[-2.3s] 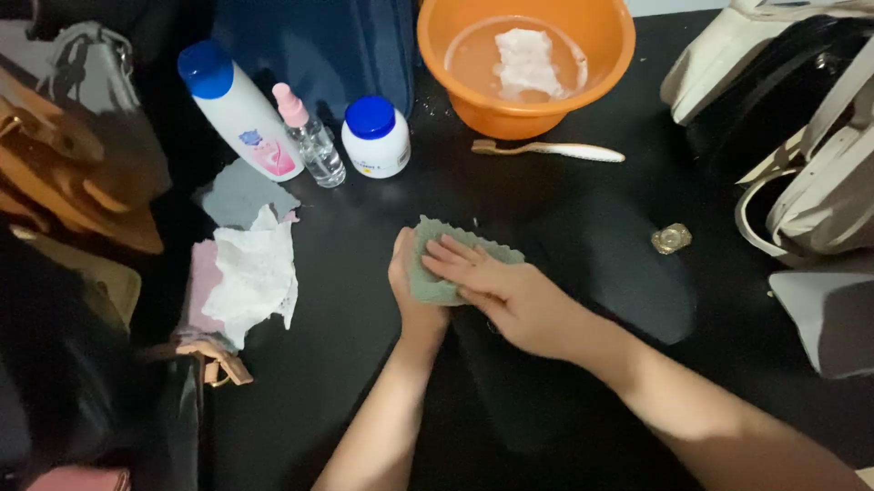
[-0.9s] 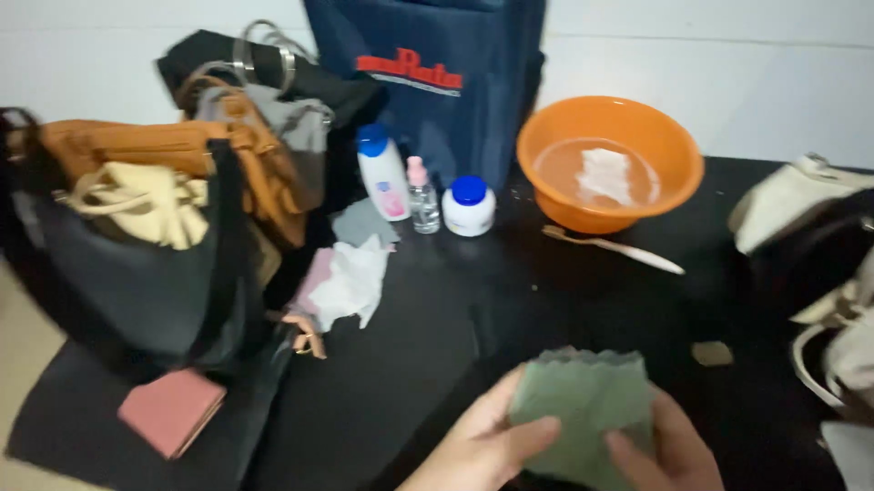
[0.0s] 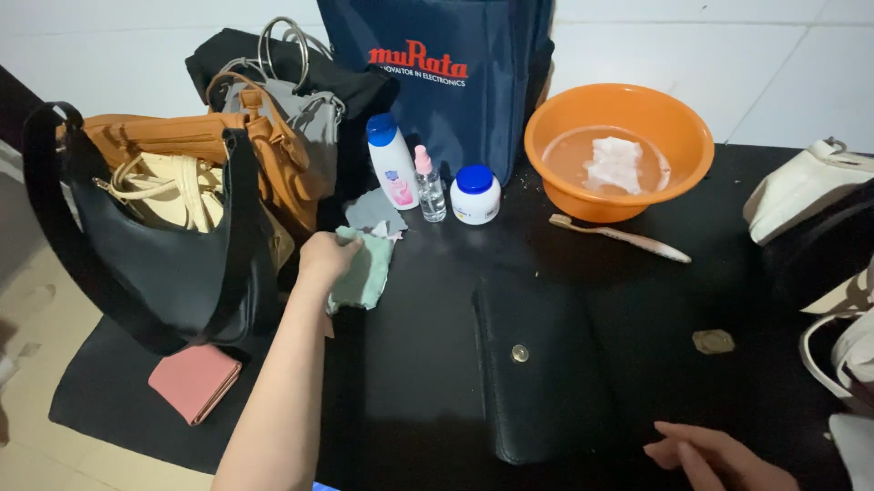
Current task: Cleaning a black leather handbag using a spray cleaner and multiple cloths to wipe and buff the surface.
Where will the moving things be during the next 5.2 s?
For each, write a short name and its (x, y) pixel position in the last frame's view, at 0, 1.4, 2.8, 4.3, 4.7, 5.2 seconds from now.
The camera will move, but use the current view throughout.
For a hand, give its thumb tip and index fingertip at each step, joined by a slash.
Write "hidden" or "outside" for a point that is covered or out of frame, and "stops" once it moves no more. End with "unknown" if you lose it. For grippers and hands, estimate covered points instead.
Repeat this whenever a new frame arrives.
green cloth: (361, 270) (351, 253) (350, 269) stops
small black leather handbag: (544, 366) (544, 366) (544, 366) (575, 396) (564, 471) (566, 389)
white cloth: (384, 233) (342, 257) (336, 264) stops
left hand: (360, 238)/(351, 259) (338, 222)/(339, 237) (522, 367)/(468, 299) (519, 470)/(584, 432) (527, 425)/(585, 425) (529, 400)/(499, 302)
right hand: (678, 450)/(653, 414) (667, 455)/(641, 431) (708, 420)/(765, 390) (657, 464)/(615, 395) outside/(651, 417) (641, 353)/(643, 316)

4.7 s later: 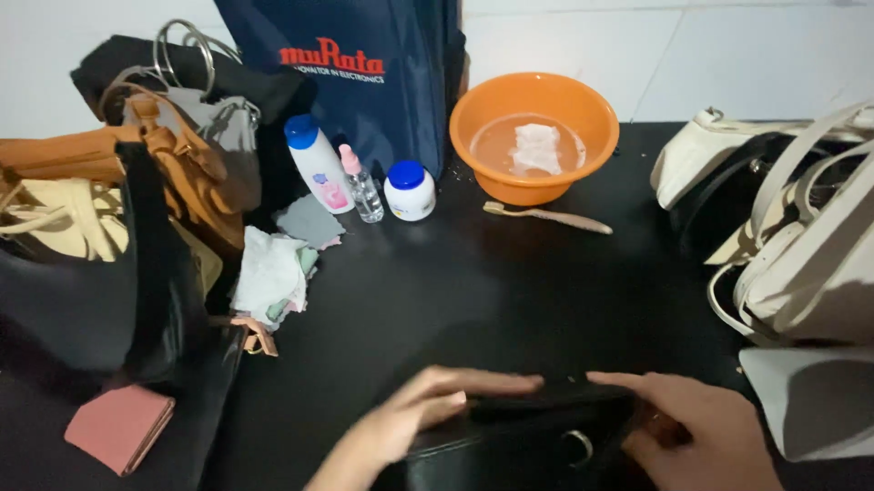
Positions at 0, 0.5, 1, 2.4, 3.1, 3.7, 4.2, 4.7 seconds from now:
small black leather handbag: (519, 439) (515, 363) (480, 333) (473, 340) stops
white cloth: (268, 274) (268, 274) (268, 274) (286, 262) (353, 249) (342, 230) (339, 230) (349, 232)
clear spray bottle with pink top: (363, 188) (363, 188) (363, 188) (363, 188) (359, 189) (375, 197) (366, 212) (372, 191)
left hand: (468, 396)/(526, 389) (475, 377)/(439, 288) (431, 322)/(412, 298) (271, 249)/(286, 241) (341, 247)/(293, 219) (325, 241)/(311, 213) (321, 247)/(311, 211) (332, 251)/(323, 210)
right hand: (640, 439)/(589, 374) (575, 317)/(575, 283) (565, 266)/(560, 268) (570, 244)/(556, 237) (346, 192)/(359, 169) (363, 211)/(318, 160) (358, 197)/(325, 193) (373, 186)/(332, 166)

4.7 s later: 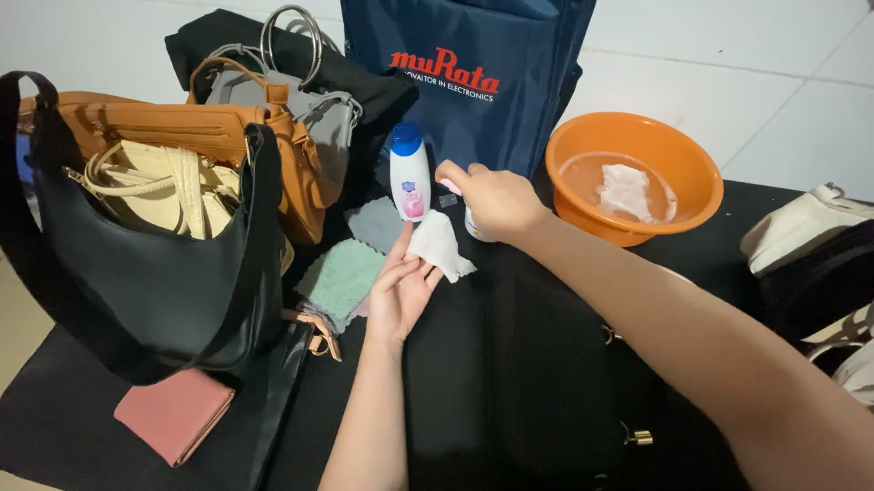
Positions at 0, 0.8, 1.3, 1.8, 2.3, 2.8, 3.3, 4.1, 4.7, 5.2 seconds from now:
white cloth: (438, 245) (436, 238) (507, 247) (524, 238) (508, 230) (445, 277) (435, 301) (605, 397) (601, 325) (598, 346)
clear spray bottle with pink top: (475, 209) (522, 210) (632, 245) (640, 223) (622, 246) (588, 174) (447, 205) stops
left hand: (421, 263)/(413, 219) (408, 258)/(402, 217) (455, 251)/(459, 206) (475, 234)/(471, 189) (458, 226)/(455, 180) (395, 270)/(408, 242) (406, 283)/(411, 258) (596, 382)/(612, 305) (520, 306)/(516, 276) (527, 307)/(530, 277)
right hand: (476, 204)/(439, 177) (493, 209)/(488, 177) (593, 257)/(607, 151) (625, 235)/(620, 150) (598, 254)/(589, 173) (570, 170)/(588, 123) (421, 212)/(441, 183) (613, 358)/(591, 354) (566, 356)/(558, 310) (578, 385)/(556, 339)

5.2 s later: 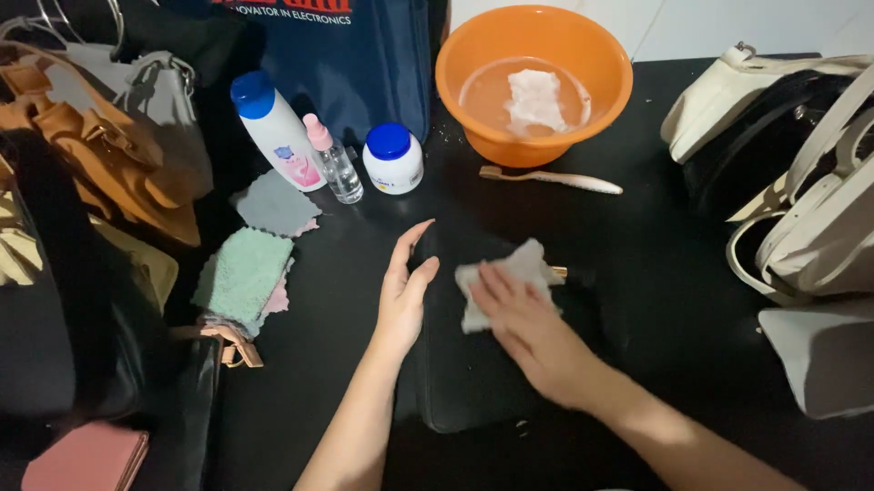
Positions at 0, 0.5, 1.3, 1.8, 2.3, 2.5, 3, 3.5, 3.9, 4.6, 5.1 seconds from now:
small black leather handbag: (489, 330) (491, 319) (503, 322) (503, 315) (502, 321) (501, 321) (496, 313) (498, 319) (488, 307) stops
white cloth: (507, 285) (486, 295) (531, 242) (508, 369) (467, 243) (480, 274) (493, 293) (527, 288) (535, 352) (546, 363) (501, 272)
left hand: (433, 259)/(433, 223) (427, 251)/(423, 223) (442, 258)/(431, 226) (435, 254)/(436, 227) (418, 251)/(436, 223) (410, 254)/(436, 229) (437, 261)/(432, 230) (451, 271)/(425, 219) stops
right hand: (498, 327)/(470, 285) (459, 399)/(440, 305) (504, 284)/(512, 223) (536, 456)/(460, 392) (441, 296)/(423, 232) (462, 355)/(437, 278) (479, 389)/(449, 295) (488, 347)/(498, 272) (538, 446)/(501, 331) (528, 481)/(513, 358) (456, 357)/(466, 264)

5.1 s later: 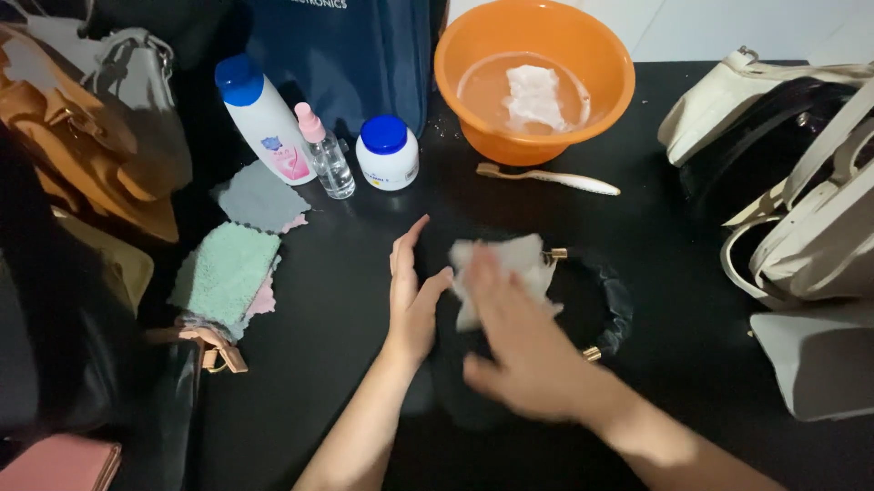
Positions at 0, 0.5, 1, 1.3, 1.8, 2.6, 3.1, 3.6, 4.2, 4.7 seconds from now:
small black leather handbag: (492, 316) (489, 323) (492, 320) (491, 323) (492, 316) (498, 321) (502, 334) (501, 337) (497, 339) (495, 333)
white cloth: (504, 278) (493, 248) (491, 309) (479, 270) (485, 251) (513, 382) (541, 267) (539, 302) (529, 304) (529, 287)
left hand: (445, 273)/(427, 220) (449, 273)/(434, 219) (401, 248)/(431, 218) (409, 251)/(427, 221) (419, 249)/(429, 221) (452, 261)/(436, 222) (460, 265)/(444, 221) (448, 270)/(442, 228) stops
right hand: (459, 367)/(466, 268) (459, 295)/(463, 224) (502, 396)/(452, 318) (440, 349)/(440, 263) (452, 323)/(444, 244) (524, 466)/(470, 376) (513, 319)/(512, 249) (494, 374)/(505, 282) (504, 363)/(497, 281) (493, 339)/(498, 265)

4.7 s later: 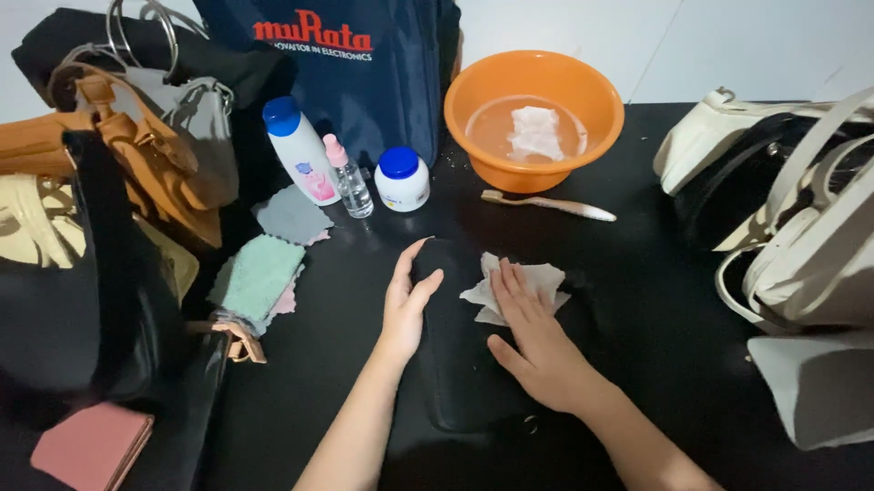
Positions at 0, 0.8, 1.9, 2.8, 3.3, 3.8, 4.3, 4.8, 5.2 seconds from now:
white cloth: (515, 291) (493, 295) (469, 285) (453, 347) (469, 331) (491, 320) (501, 324) (495, 322) (507, 326)
left hand: (438, 272)/(433, 242) (422, 255)/(434, 233) (418, 255)/(434, 242) (418, 255)/(435, 243) (421, 258)/(434, 244) (409, 257)/(422, 242) stops
right hand: (478, 334)/(490, 272) (472, 362)/(463, 292) (434, 369)/(434, 280) (439, 433)/(407, 359) (440, 424)/(435, 328) (478, 385)/(454, 314) (493, 366)/(465, 318) (480, 368)/(460, 312) (478, 371)/(475, 305)

